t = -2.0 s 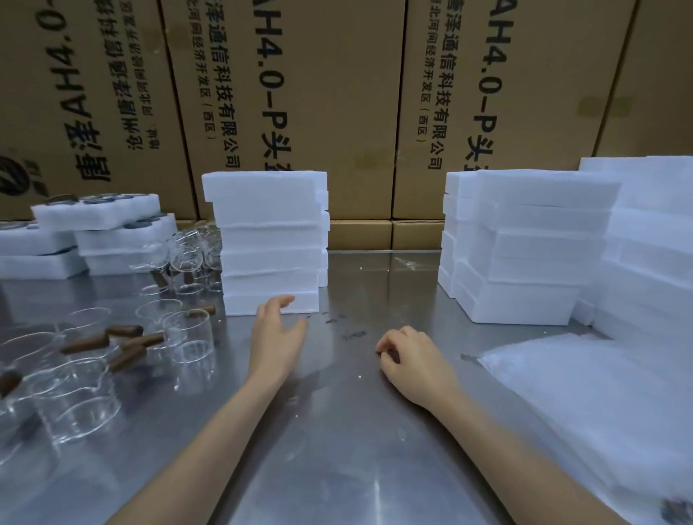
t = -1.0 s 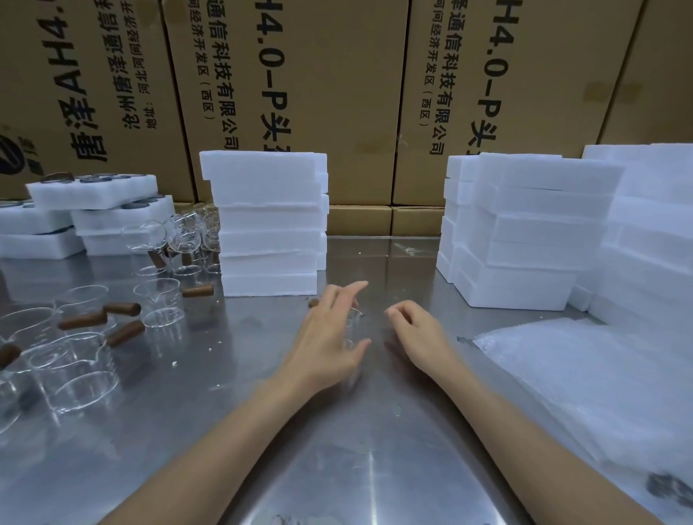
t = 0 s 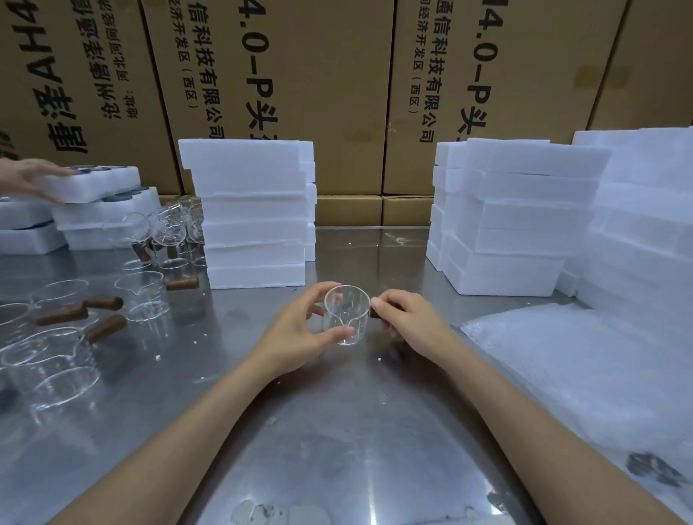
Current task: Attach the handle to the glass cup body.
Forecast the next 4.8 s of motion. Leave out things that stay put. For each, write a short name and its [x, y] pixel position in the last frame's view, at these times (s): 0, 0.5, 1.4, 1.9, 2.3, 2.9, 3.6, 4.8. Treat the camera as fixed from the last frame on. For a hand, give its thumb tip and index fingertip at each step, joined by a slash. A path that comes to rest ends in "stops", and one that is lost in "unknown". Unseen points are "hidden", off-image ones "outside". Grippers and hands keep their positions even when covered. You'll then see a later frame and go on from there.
glass cup with wooden handle: [346, 315] [360, 310] [367, 312] [360, 316] [367, 304] [368, 302] [362, 309] [356, 310]
left hand: [354, 329]/[346, 286] [384, 324]/[367, 289] [355, 293]/[370, 280] [384, 323]/[363, 290] [394, 330]/[370, 274] [398, 314]/[373, 254] [358, 283]/[371, 280] [332, 262]/[356, 272]
right hand: [369, 297]/[375, 320] [393, 274]/[409, 320] [410, 269]/[410, 314] [404, 271]/[400, 316] [405, 279]/[400, 318] [393, 294]/[396, 322] [379, 313]/[388, 332] [383, 301]/[386, 329]

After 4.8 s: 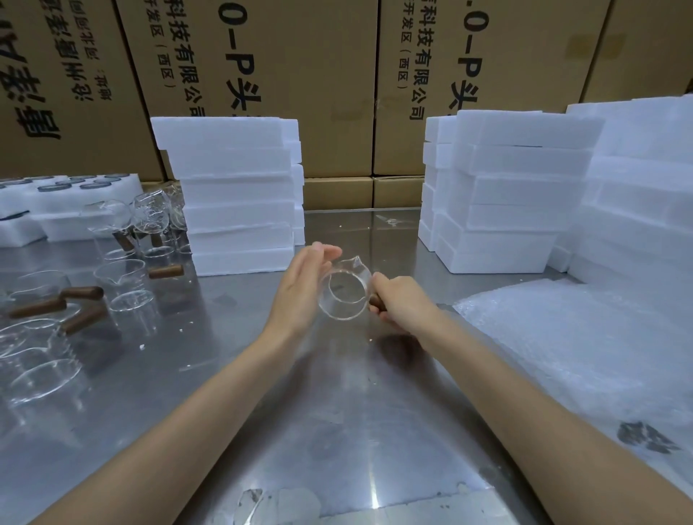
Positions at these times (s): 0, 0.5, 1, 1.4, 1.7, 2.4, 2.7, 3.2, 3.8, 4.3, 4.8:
glass cup with wooden handle: [344, 290] [335, 286] [357, 302] [343, 286] [340, 274] [345, 272] [351, 266] [346, 266] [365, 258] [341, 261] [345, 261]
left hand: [319, 242]/[344, 252] [343, 267]/[346, 271] [367, 294]/[366, 271] [355, 280]/[349, 256] [354, 290]/[332, 238] [349, 295]/[338, 244] [356, 293]/[330, 228] [354, 287]/[335, 237] [358, 292]/[306, 216] [351, 281]/[330, 236] [369, 281]/[328, 221]
right hand: [373, 282]/[376, 309] [345, 293]/[359, 295] [368, 336]/[390, 334] [360, 290]/[367, 306] [373, 256]/[365, 273] [345, 267]/[371, 256] [349, 266]/[348, 271] [348, 259]/[343, 263] [362, 258]/[359, 264] [348, 266]/[343, 263] [351, 265]/[343, 270]

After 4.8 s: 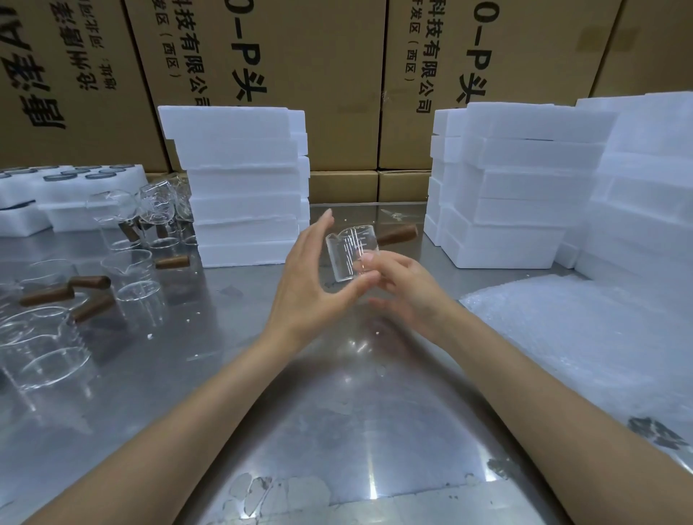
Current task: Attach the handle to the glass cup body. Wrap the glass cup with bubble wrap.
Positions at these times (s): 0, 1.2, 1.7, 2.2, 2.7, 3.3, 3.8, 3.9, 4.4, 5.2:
glass cup with wooden handle: [353, 253] [370, 287] [371, 290] [371, 291] [371, 290] [370, 291] [370, 291] [370, 290] [397, 254] [329, 268]
bubble wrap bag: [581, 337] [581, 337] [581, 337] [591, 335] [472, 257] [336, 256] [298, 293] [302, 294] [297, 299] [313, 274]
left hand: [378, 273]/[336, 213] [371, 298]/[358, 272] [373, 297]/[354, 265] [376, 298]/[357, 262] [388, 283]/[383, 259] [262, 239]/[279, 242] [268, 259]/[243, 238] [325, 258]/[311, 255] [330, 298]/[331, 307] [308, 234]/[313, 240]
right hand: [359, 257]/[351, 263] [411, 261]/[400, 272] [449, 269]/[458, 259] [479, 283]/[469, 274] [394, 238]/[368, 225] [375, 236]/[363, 217] [408, 263]/[408, 278] [403, 265]/[411, 290] [437, 242]/[422, 250] [359, 259]/[376, 261]

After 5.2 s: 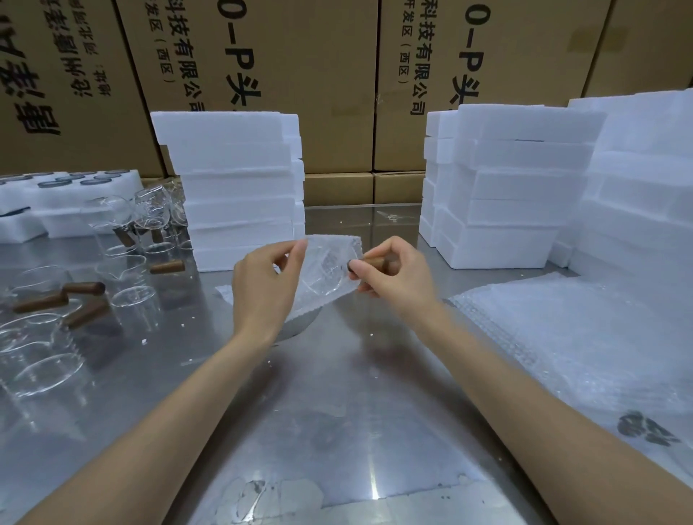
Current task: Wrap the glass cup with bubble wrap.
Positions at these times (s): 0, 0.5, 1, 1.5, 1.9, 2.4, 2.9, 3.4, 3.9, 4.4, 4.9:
glass cup with wooden handle: [323, 271] [333, 265] [343, 261] [362, 239] [354, 261] [360, 283] [354, 283] [296, 277] [340, 287] [351, 303] [345, 303]
bubble wrap bag: [306, 277] [310, 257] [367, 274] [388, 261] [384, 275] [399, 291] [395, 292] [323, 243] [359, 255] [361, 261] [341, 281]
left hand: [301, 237]/[306, 242] [377, 253]/[382, 246] [276, 219]/[250, 198] [338, 251]/[342, 237] [322, 276]/[312, 202] [356, 305]/[351, 245] [358, 312]/[347, 254] [314, 252]/[299, 261] [350, 306]/[344, 271] [367, 317]/[369, 275] [370, 322]/[374, 282]
right hand: [352, 261]/[369, 263] [341, 280]/[330, 285] [379, 260]/[361, 265] [386, 248]/[385, 247] [383, 267]/[380, 270] [409, 282]/[406, 287] [385, 281]/[387, 282] [419, 211]/[420, 193] [386, 240]/[385, 258] [374, 245]/[367, 250] [348, 274]/[353, 290]

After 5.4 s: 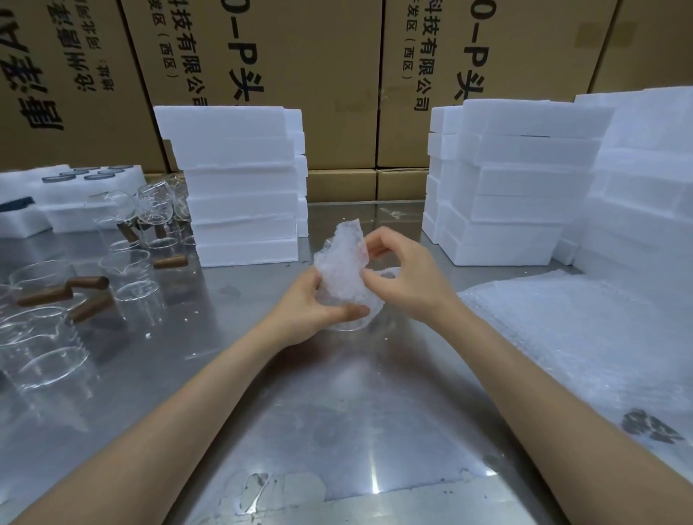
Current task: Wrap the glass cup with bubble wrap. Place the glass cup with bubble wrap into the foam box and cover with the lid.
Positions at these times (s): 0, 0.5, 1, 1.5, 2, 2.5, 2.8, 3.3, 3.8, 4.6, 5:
bubble wrap bag: [346, 279] [342, 295] [358, 297] [346, 300] [354, 305] stops
white foam box lid: [220, 121] [220, 121] [220, 121] [220, 121] [220, 121] [227, 120] [251, 89] [357, 228] [368, 248] [368, 247] [332, 209]
white foam box base: [228, 152] [228, 152] [228, 152] [228, 152] [228, 152] [234, 149] [250, 129] [355, 259] [376, 276] [361, 266] [361, 266]
left hand: [369, 310]/[365, 269] [361, 298]/[341, 269] [366, 311]/[346, 306] [319, 266]/[326, 256] [168, 141]/[150, 150] [166, 110]/[192, 130] [189, 95]/[208, 98] [295, 236]/[314, 237] [304, 245]/[312, 270] [347, 274]/[321, 235] [309, 234]/[282, 232]
right hand: [364, 272]/[359, 262] [373, 287]/[343, 283] [380, 270]/[349, 268] [372, 293]/[342, 291] [327, 150]/[327, 154] [293, 122]/[285, 136] [323, 115]/[303, 128] [414, 241]/[401, 245] [425, 256]/[427, 265] [434, 241]/[443, 263] [420, 245]/[420, 282]

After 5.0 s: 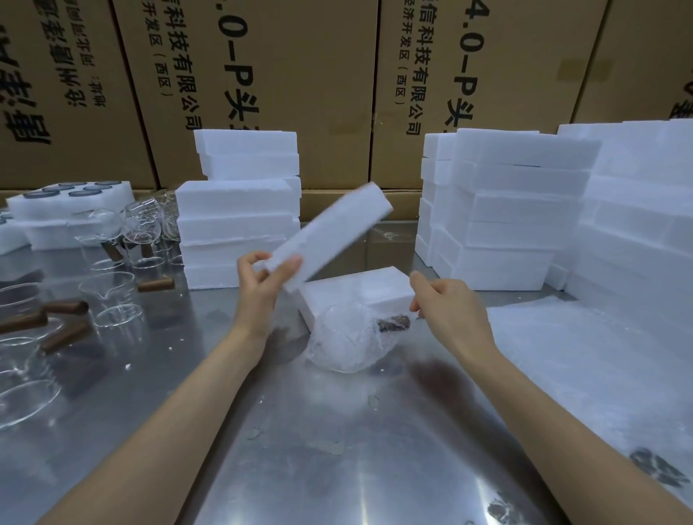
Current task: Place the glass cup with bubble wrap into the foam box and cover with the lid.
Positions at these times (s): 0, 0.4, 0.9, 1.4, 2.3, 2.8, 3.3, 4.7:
glass cup with wooden handle: [346, 338] [346, 337] [348, 271] [335, 285] [346, 287] [346, 287] hidden hidden
bubble wrap bag: [349, 337] [347, 336] [351, 268] [335, 281] [343, 288] [343, 288] hidden hidden
white foam box lid: [328, 236] [280, 223] [262, 220] [284, 220] [358, 246] [354, 254] [354, 268] [351, 276]
white foam box base: [365, 298] [365, 298] [365, 298] [365, 298] [365, 298] [365, 298] [365, 298] [353, 316]
left hand: [304, 260]/[275, 256] [244, 251]/[252, 248] [229, 249]/[247, 249] [245, 248]/[255, 246] [325, 269]/[302, 247] [322, 260]/[301, 230] [319, 269]/[305, 244] [337, 302]/[292, 249]
right hand: [416, 272]/[416, 309] [381, 295]/[389, 320] [385, 241]/[393, 256] [359, 262]/[371, 280] [459, 218]/[423, 216] [406, 230]/[404, 226] [404, 253]/[406, 253] [398, 262]/[409, 263]

